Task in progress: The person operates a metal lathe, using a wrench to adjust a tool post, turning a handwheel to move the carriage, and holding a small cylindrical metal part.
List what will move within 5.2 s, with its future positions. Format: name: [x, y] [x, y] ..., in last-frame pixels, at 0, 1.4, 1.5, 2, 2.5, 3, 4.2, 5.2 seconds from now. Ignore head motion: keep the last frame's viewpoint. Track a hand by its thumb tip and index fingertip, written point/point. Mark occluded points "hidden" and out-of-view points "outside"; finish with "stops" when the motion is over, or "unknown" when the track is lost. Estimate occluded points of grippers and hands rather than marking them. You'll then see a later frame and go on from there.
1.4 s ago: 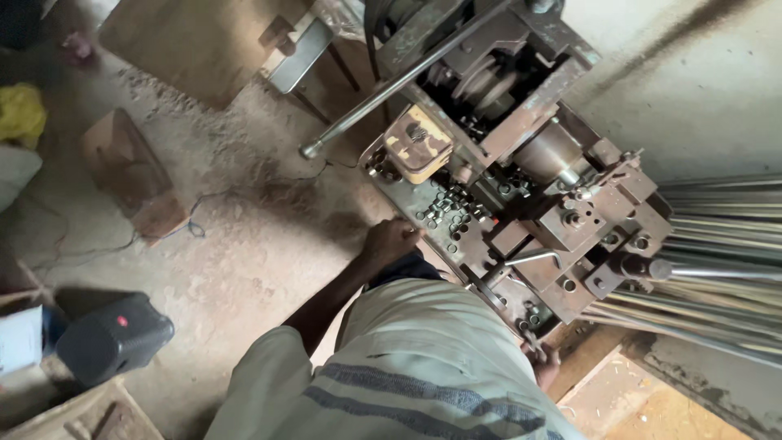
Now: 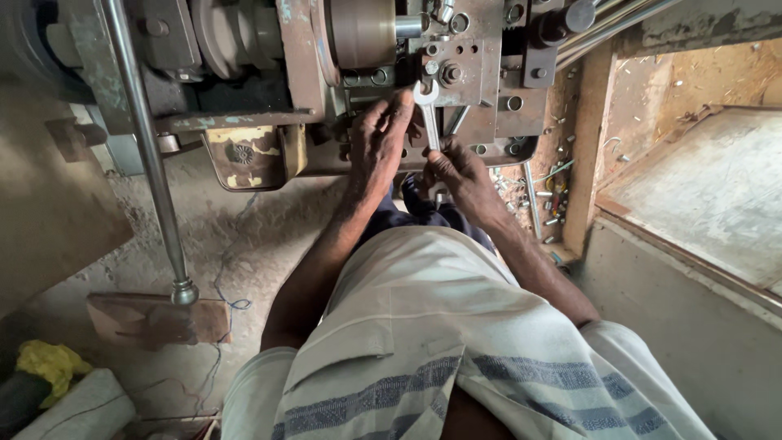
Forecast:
silver open-ended wrench: [433, 139] [422, 120] [424, 117] [475, 94] [511, 82] [536, 81] [479, 3] [479, 3]
long steel hex key: [458, 121] [458, 121] [458, 121] [458, 121] [458, 121] [458, 121] [458, 121] [454, 152]
left hand: [409, 97]/[418, 89] [426, 128]/[429, 124] [434, 130]/[440, 111] [422, 134]/[426, 129] [423, 102]/[408, 78] [441, 67]/[432, 53] [428, 105]/[410, 128] [405, 167]/[394, 147]
right hand: [434, 155]/[429, 160] [436, 119]/[426, 158] [442, 116]/[436, 156] [482, 117]/[469, 120] [537, 105]/[513, 84] [534, 103]/[529, 98] [499, 67]/[499, 64] [487, 137]/[484, 135]

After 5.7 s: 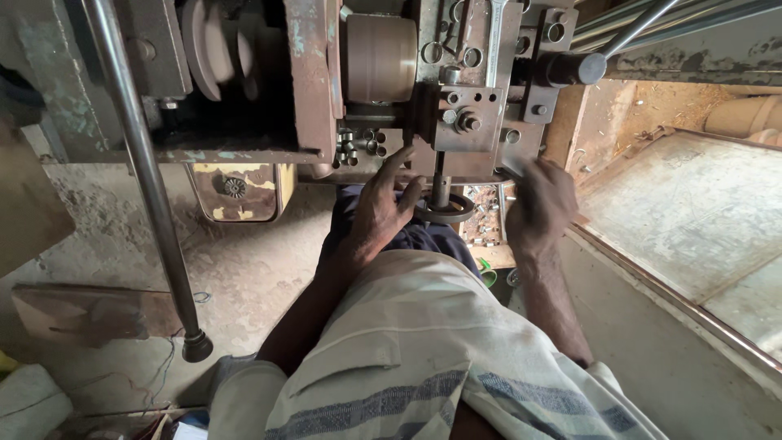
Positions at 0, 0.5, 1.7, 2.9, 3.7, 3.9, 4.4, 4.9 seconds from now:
long steel hex key: [508, 170] [499, 114] [493, 95] [500, 96] [523, 94] [521, 95] [521, 95] [490, 79]
left hand: [423, 181]/[411, 148] [436, 148]/[432, 98] [431, 152]/[436, 83] [445, 154]/[438, 84] [446, 157]/[437, 87] [445, 158]/[437, 87] [446, 158]/[439, 94] [447, 156]/[438, 86]
right hand: [533, 181]/[528, 166] [518, 128]/[517, 109] [517, 100]/[481, 89] [515, 92]/[496, 91] [668, 56]/[622, 26] [689, 120]/[654, 70] outside [497, 35]/[500, 13]

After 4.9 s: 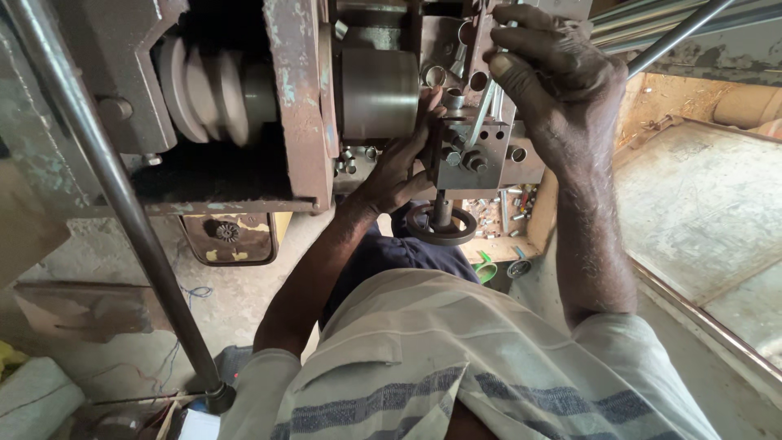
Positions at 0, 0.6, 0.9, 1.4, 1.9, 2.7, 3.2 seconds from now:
long steel hex key: [489, 93] [478, 93] [475, 95] [474, 97] [474, 97] [502, 120] [519, 147]
left hand: [442, 174]/[434, 97] [441, 175]/[432, 95] [440, 178]/[439, 108] [439, 179]/[439, 108] [440, 180]/[438, 115] [441, 177]/[434, 102] [436, 192]/[433, 110]
right hand: [495, 61]/[498, 36] [476, 60]/[476, 26] [474, 64]/[469, 32] [474, 65]/[469, 34] [474, 66]/[471, 37] [524, 68]/[532, 73] [502, 152]/[536, 110]

